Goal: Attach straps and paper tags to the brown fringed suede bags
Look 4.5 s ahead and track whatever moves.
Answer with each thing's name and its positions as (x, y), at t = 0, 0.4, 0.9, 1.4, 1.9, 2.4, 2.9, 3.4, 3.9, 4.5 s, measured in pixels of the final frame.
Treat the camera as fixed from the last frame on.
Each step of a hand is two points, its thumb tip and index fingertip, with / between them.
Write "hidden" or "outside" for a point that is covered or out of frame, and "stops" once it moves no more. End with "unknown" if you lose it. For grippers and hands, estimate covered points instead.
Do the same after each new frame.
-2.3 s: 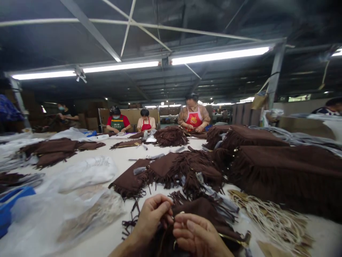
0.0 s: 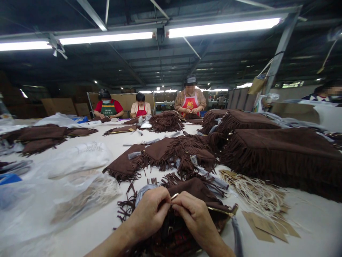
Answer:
brown fringed suede bag: (184, 210) (183, 211) (183, 214) (182, 214) (183, 213) (183, 212) (177, 216) (178, 206) (179, 206) (174, 210)
coiled strap in plastic wrap: (145, 194) (145, 194) (145, 194) (145, 194) (145, 194) (145, 194) (151, 202) outside outside hidden
left hand: (167, 203)/(168, 209) (166, 202)/(167, 208) (165, 203)/(167, 207) (166, 204)/(168, 209) (166, 207)/(168, 211) (167, 209)/(169, 216) (145, 197)/(149, 190) outside/(196, 227) (167, 218)/(170, 229) outside/(171, 254)
right hand: (174, 204)/(171, 211) (173, 202)/(170, 209) (172, 204)/(171, 210) (172, 205)/(173, 212) (172, 206)/(175, 216) (173, 211)/(174, 221) (183, 196)/(182, 203) outside/(187, 239) outside/(195, 256) (220, 227)/(215, 235)

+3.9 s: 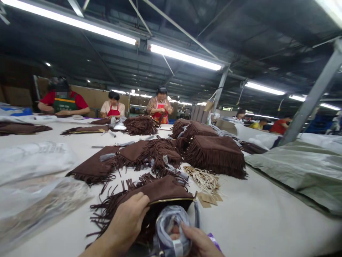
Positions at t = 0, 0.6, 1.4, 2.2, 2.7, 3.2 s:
brown fringed suede bag: (152, 200) (148, 204) (146, 216) (143, 224) (146, 221) (149, 211)
left hand: (145, 205)/(148, 214) (144, 239)/(147, 234) outside/(181, 237) unknown
right hand: (177, 219)/(166, 227) (183, 204)/(179, 212) (185, 238)/(187, 248) (199, 247)/outside (201, 236)/(208, 247) (189, 192)/(190, 198)

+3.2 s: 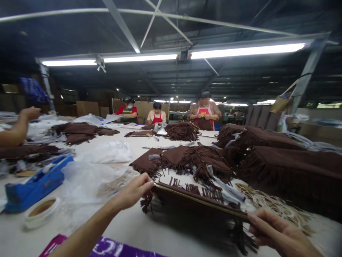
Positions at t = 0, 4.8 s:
brown fringed suede bag: (195, 213) (184, 201)
left hand: (155, 182)/(150, 186) outside

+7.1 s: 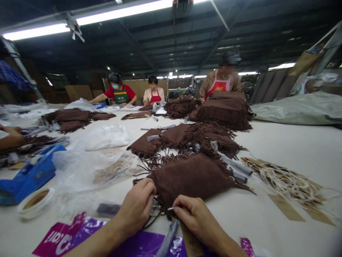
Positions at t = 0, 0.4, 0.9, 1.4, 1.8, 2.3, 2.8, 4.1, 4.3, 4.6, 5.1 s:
brown paper tag with string: (191, 241) (191, 241) (192, 242) (190, 240) (188, 232) (184, 229) (183, 229) (183, 220) (183, 221) (179, 217) (173, 214)
left hand: (152, 195)/(155, 200) (156, 196)/(158, 202) (158, 212)/(160, 216) (146, 210)/(156, 210) (146, 208)/(156, 206) (147, 207)/(156, 204) (147, 205)/(158, 202) (157, 199)/(156, 204) (153, 199)/(157, 204) (147, 190)/(148, 195) (154, 193)/(155, 197)
right hand: (176, 208)/(175, 216) (176, 209)/(173, 216) (176, 209)/(174, 217) (173, 206)/(172, 212) (171, 201)/(171, 207) (167, 201)/(167, 206) (168, 202)/(167, 206) (160, 192)/(162, 200) (160, 193)/(161, 199) (163, 195)/(160, 195) (156, 187)/(158, 193)

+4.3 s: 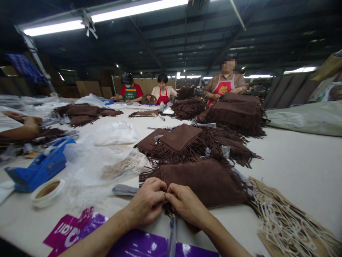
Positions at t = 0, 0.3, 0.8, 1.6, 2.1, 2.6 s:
brown paper tag with string: (193, 228) (190, 224) (183, 220) (184, 222) (187, 225) (158, 223)
left hand: (162, 201)/(165, 207) (157, 192)/(158, 196) (163, 195)/(163, 199) (160, 196)/(161, 201) (161, 195)/(161, 199) (160, 190)/(157, 189)
right hand: (169, 195)/(170, 202) (172, 198)/(169, 197) (166, 189)/(167, 195) (166, 192)/(166, 194) (168, 195)/(166, 198) (183, 211)/(169, 208)

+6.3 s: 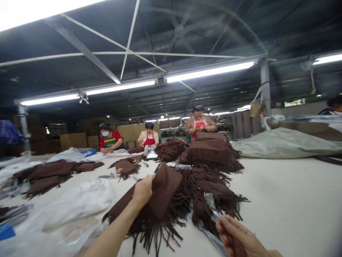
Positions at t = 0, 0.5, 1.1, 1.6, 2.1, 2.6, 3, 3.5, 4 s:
brown fringed suede bag: (162, 193) (156, 246) outside outside outside outside outside outside outside
left hand: (149, 186)/(152, 183) outside outside outside outside outside (188, 256)/outside outside outside
right hand: (217, 219)/(220, 223) (203, 226)/(197, 226) outside/(182, 238) outside outside outside unknown

